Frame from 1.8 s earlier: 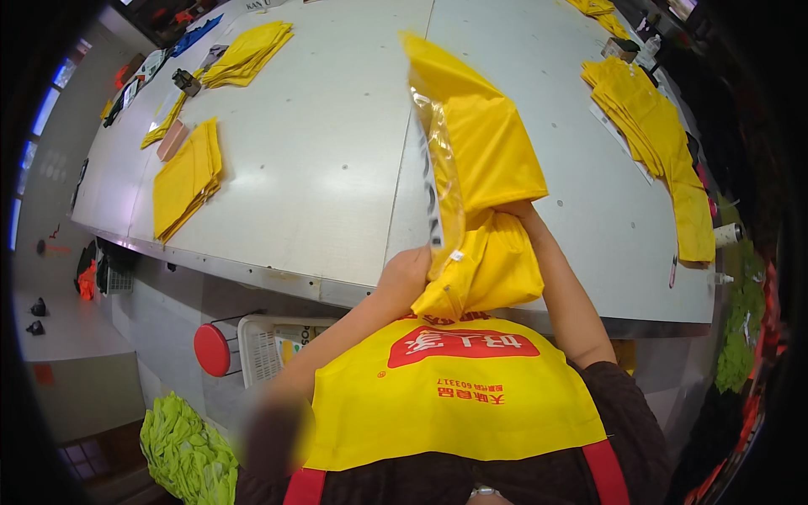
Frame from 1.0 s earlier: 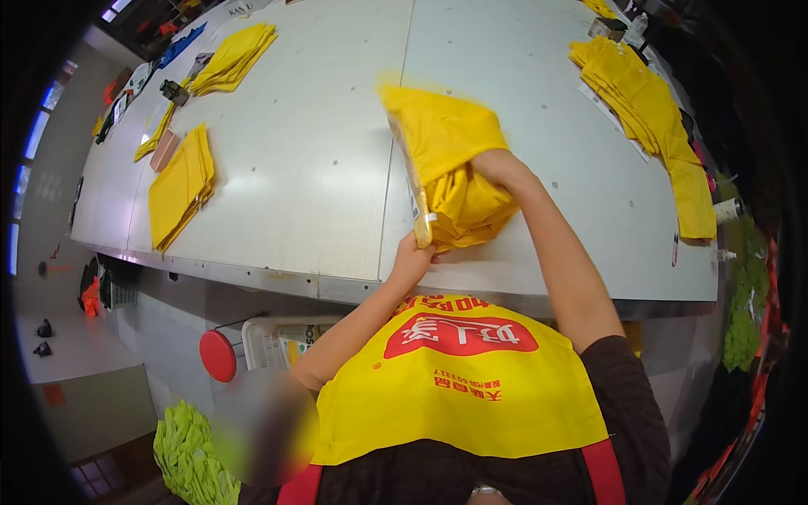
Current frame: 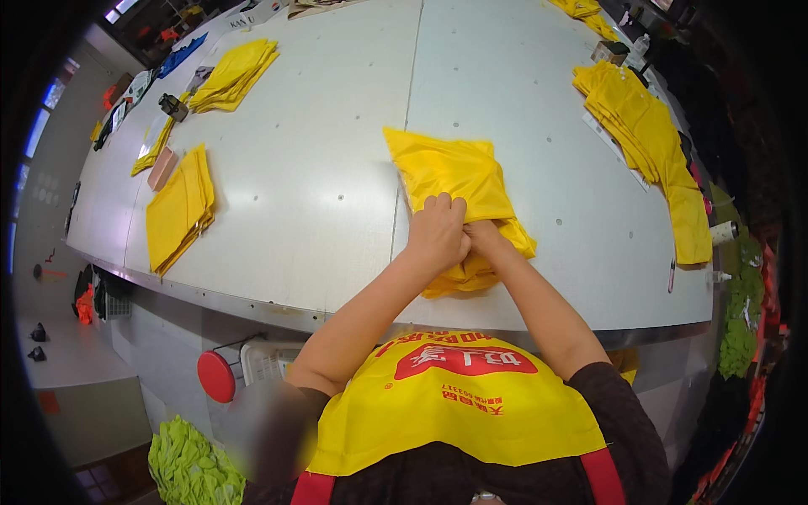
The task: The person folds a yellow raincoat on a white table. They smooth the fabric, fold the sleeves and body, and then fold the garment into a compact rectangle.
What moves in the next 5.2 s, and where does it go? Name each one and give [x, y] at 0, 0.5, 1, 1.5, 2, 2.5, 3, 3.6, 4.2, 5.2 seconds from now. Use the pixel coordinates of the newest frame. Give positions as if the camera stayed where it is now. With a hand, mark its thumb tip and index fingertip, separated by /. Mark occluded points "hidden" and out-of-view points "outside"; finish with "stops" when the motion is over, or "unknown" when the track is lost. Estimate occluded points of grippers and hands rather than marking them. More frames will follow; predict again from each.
yellow zippered pouch: [449, 183] [443, 185] [444, 178] [500, 168] [503, 173] [503, 180] [495, 181] [491, 202] [482, 225] [467, 234]
folded yellow raincoat: [470, 268] [485, 235] [470, 262] [552, 224] [531, 250] [556, 228] [527, 250] [494, 259] [461, 285] [488, 294]
left hand: [458, 221]/[456, 207] [466, 223]/[458, 226] [486, 202]/[485, 198] [513, 218]/[511, 214] [534, 211]/[530, 209] [532, 218]/[528, 216] [498, 226]/[511, 201] [444, 240]/[449, 203] [413, 261]/[397, 242] [434, 295]/[438, 287]
right hand: [446, 218]/[442, 196] [420, 228]/[421, 214] [446, 213]/[446, 196] [485, 189]/[486, 175] [508, 177]/[509, 165] [497, 199]/[498, 184] [498, 221]/[499, 202] [505, 250]/[518, 231] [488, 304]/[491, 279] [460, 279]/[456, 260]

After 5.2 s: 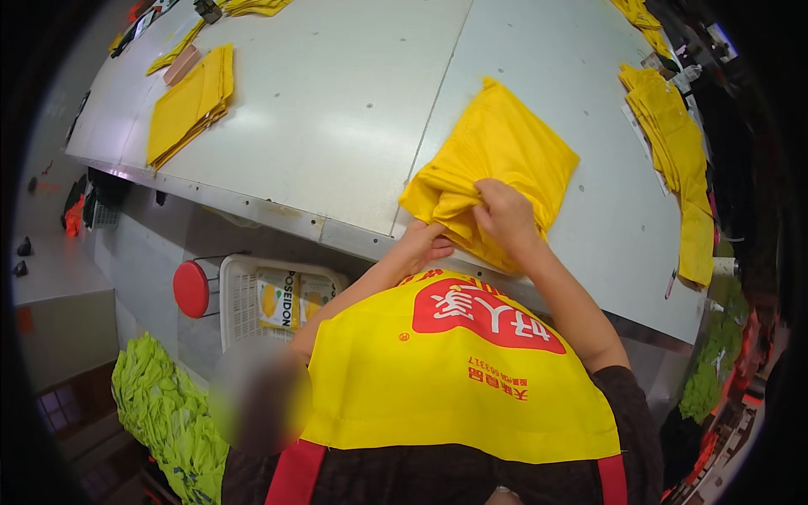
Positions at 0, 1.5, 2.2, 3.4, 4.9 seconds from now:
pink thread snips: [670, 285] [670, 285] [670, 285] [578, 214] [456, 209]
left hand: [446, 223]/[450, 217] [443, 203]/[451, 211] [437, 214]/[436, 214] [445, 202]/[447, 204] [447, 213]/[449, 216]
right hand: [480, 209]/[480, 188] [453, 209]/[459, 207] [652, 259]/[657, 257] [578, 233]/[567, 226] [464, 210]/[470, 215]

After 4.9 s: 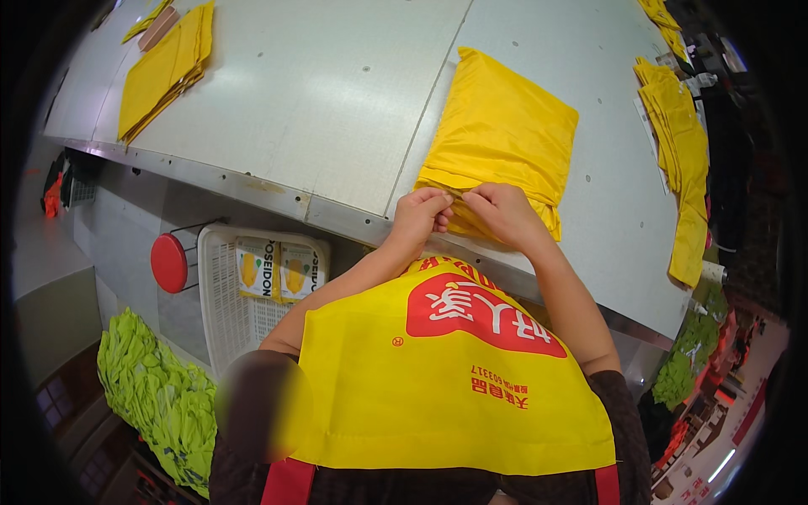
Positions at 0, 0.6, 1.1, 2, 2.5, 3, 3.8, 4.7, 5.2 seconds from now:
yellow zippered pouch: [500, 141] [493, 140] [487, 142] [486, 143] [499, 138] [488, 137] [471, 153] [460, 154] [462, 157]
folded yellow raincoat: [477, 217] [477, 217] [477, 217] hidden hidden [483, 202] hidden hidden hidden
pink thread snips: [462, 197] [621, 213] [635, 258] stops
left hand: [449, 196]/[450, 199] [303, 190]/[309, 197] [438, 243]/[445, 226] [436, 218]/[435, 210] [445, 215]/[441, 203] [477, 236]/[468, 232] [506, 253]/[509, 245] [483, 216]/[470, 203] [475, 218]/[464, 207]
right hand: [469, 197]/[474, 200] [623, 217]/[612, 217] [529, 222]/[548, 185] [470, 181]/[455, 155] [452, 195]/[449, 190] [523, 227]/[513, 202] [515, 223]/[520, 168] [523, 222]/[523, 207] [523, 230]/[520, 239]

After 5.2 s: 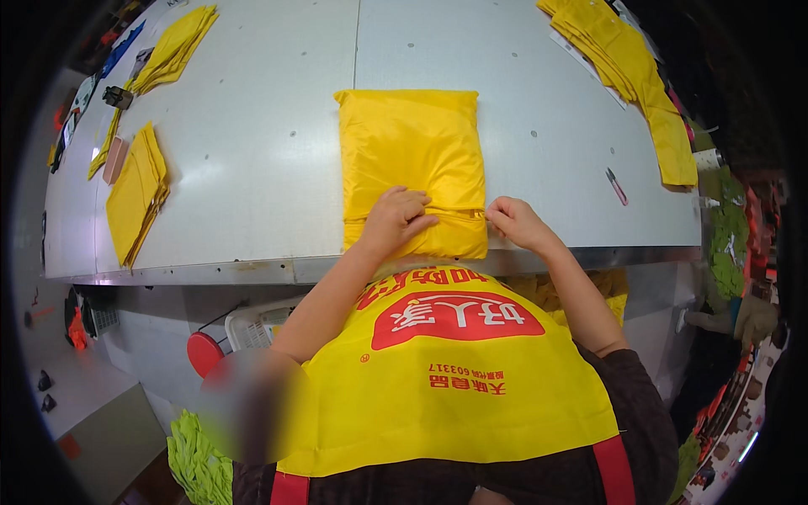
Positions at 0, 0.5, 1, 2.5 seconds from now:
left hand: [434, 221]/[420, 216] [448, 229]/[442, 216] [458, 225]/[455, 218] [481, 221]/[476, 223]

